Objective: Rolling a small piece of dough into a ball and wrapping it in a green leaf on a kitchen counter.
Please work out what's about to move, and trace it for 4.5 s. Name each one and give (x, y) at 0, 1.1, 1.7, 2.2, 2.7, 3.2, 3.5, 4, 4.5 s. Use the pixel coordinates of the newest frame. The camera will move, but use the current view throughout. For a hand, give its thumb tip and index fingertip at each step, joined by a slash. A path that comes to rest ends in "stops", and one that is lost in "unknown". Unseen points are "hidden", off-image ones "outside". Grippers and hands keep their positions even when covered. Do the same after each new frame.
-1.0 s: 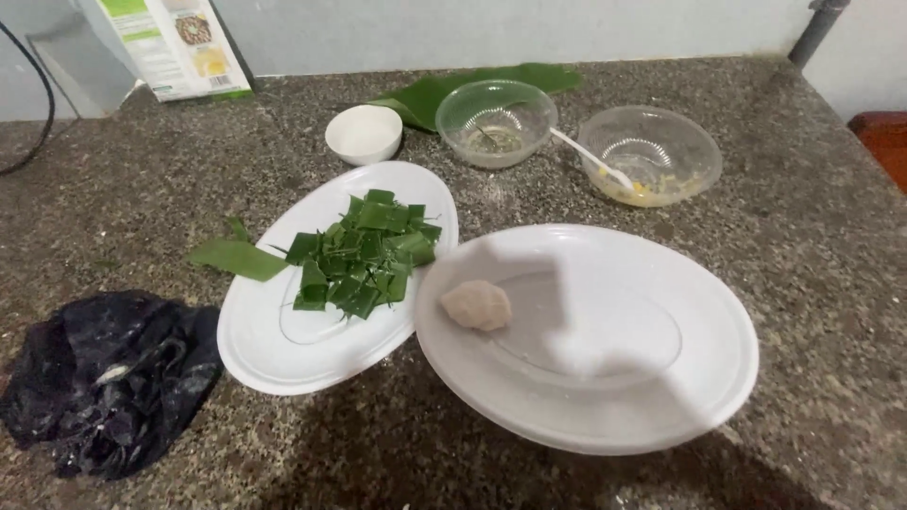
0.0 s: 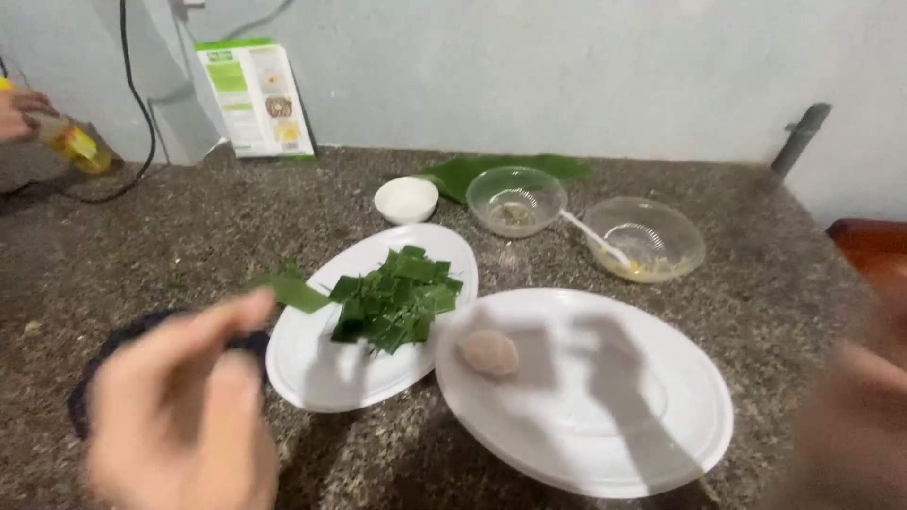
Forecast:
folded green leaf pieces with thread: hidden hidden hidden hidden (351, 334) (363, 282) (383, 290) (402, 257) (403, 262)
left hand: (231, 355)/(258, 295) (357, 300)/(378, 290) (348, 292)/(353, 269) (349, 291)/(351, 279) (360, 322)/(345, 303) (368, 265)/(354, 252) (384, 268)/(369, 254) (407, 285)/(391, 242) (378, 263)/(393, 247)

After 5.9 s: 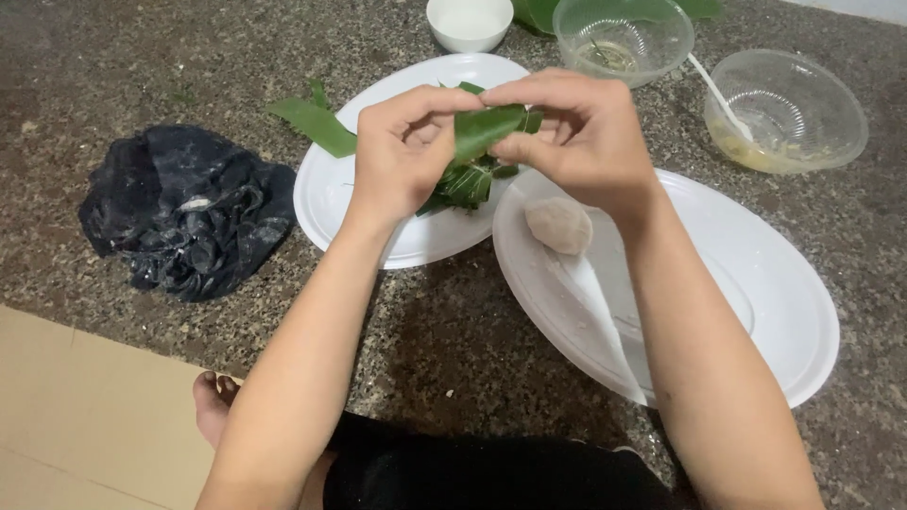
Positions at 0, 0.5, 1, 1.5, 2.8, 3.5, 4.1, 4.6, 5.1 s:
folded green leaf pieces with thread: (486, 127) (507, 100) (708, 18) (473, 179) (501, 72) (504, 128) (512, 174) (513, 159) (503, 165)
left hand: (461, 118)/(482, 106) (501, 176)/(510, 151) (487, 142)/(494, 135) (472, 119)/(469, 116) (487, 127)/(501, 127) (461, 109)/(475, 115) (478, 122)/(484, 136) (487, 125)/(478, 118) (488, 127)/(449, 105)
right hand: (488, 145)/(487, 102) (509, 107)/(517, 92) outside (473, 183)/(470, 171) (519, 92)/(521, 62) (520, 127)/(524, 92) (530, 165)/(547, 134) (523, 168)/(515, 129) (517, 124)/(533, 148)

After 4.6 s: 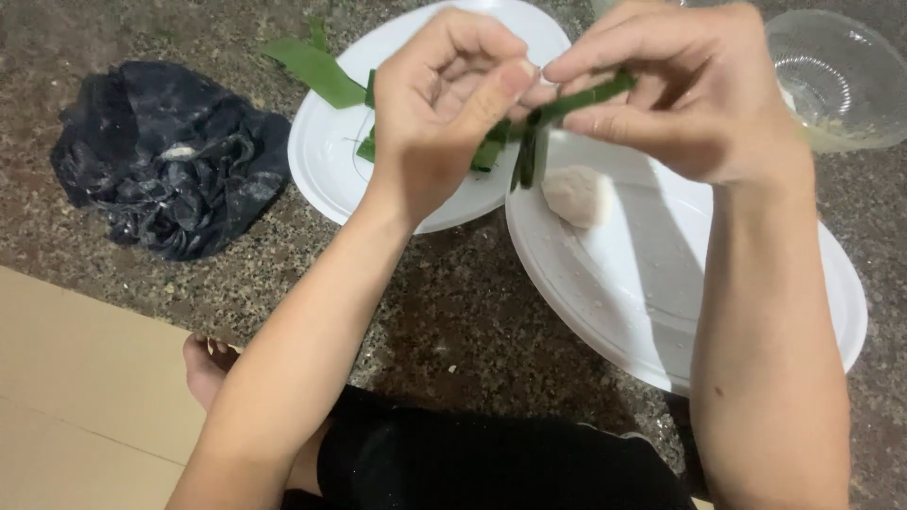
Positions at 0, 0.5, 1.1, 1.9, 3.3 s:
folded green leaf pieces with thread: (553, 116) (542, 122) (571, 105) (578, 81) (542, 82)
left hand: (529, 71)/(517, 62) (531, 74)/(486, 42) (543, 95)/(503, 74) (532, 79)/(468, 67) (508, 55)/(462, 42)
right hand: (562, 128)/(557, 80) (561, 74)/(578, 104) (613, 54)/(616, 73) (592, 56)/(623, 48) (580, 9)/(611, 62)

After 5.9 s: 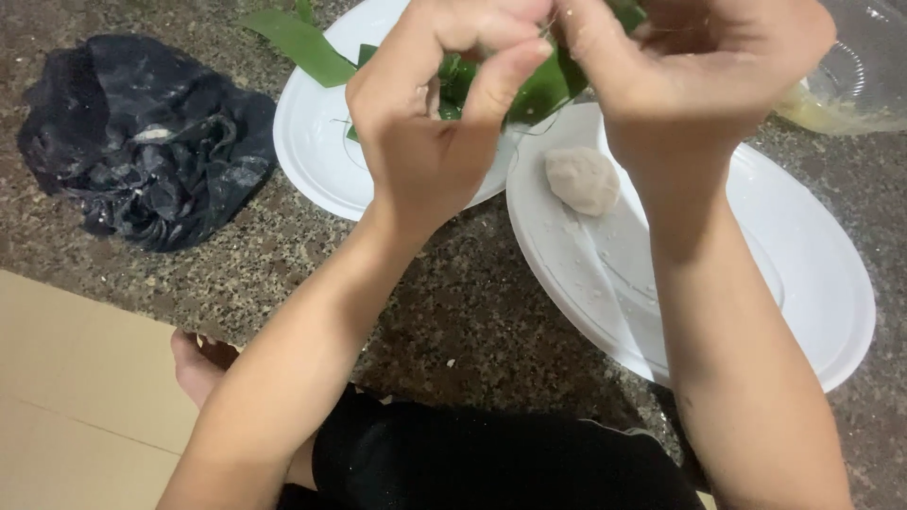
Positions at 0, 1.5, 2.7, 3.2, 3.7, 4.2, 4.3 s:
folded green leaf pieces with thread: (556, 71) (517, 94) (522, 96) outside outside outside outside
left hand: (526, 39)/(527, 38) (499, 15)/(535, 9) (511, 7)/(547, 26) (542, 49)/outside (533, 13)/(540, 29) (517, 14)/(459, 43) (522, 12)/(465, 56)
right hand: outside/(666, 65) outside/(572, 35) outside outside (706, 3)/(711, 3) (716, 39)/(729, 38) (717, 43)/(731, 42)

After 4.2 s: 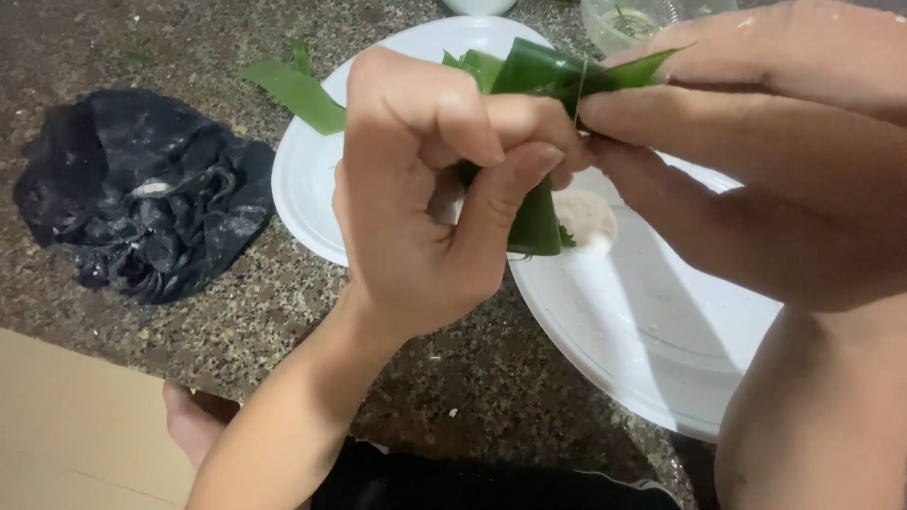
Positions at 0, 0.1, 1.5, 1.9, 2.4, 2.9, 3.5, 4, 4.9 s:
folded green leaf pieces with thread: (556, 79) (556, 79) (571, 110) (516, 136) (538, 155) (571, 151) (557, 205) (553, 176) (748, 3)
left hand: (526, 142)/(467, 161) (530, 138)/(472, 169) (513, 99)/(497, 177) (486, 84)/(477, 84) (516, 102)/(503, 100) (542, 155)/(522, 92) (558, 172)/(521, 149) (568, 159)/(530, 175) (694, 102)/(722, 84)
right hand: (713, 126)/(727, 129) (716, 130)/(730, 134) (655, 119)/(661, 115) (627, 79)/(627, 89) (591, 91)/(595, 86) (579, 118)/(584, 95) (591, 209)/(619, 144) (542, 214)/(558, 195) (704, 78)/(683, 45)

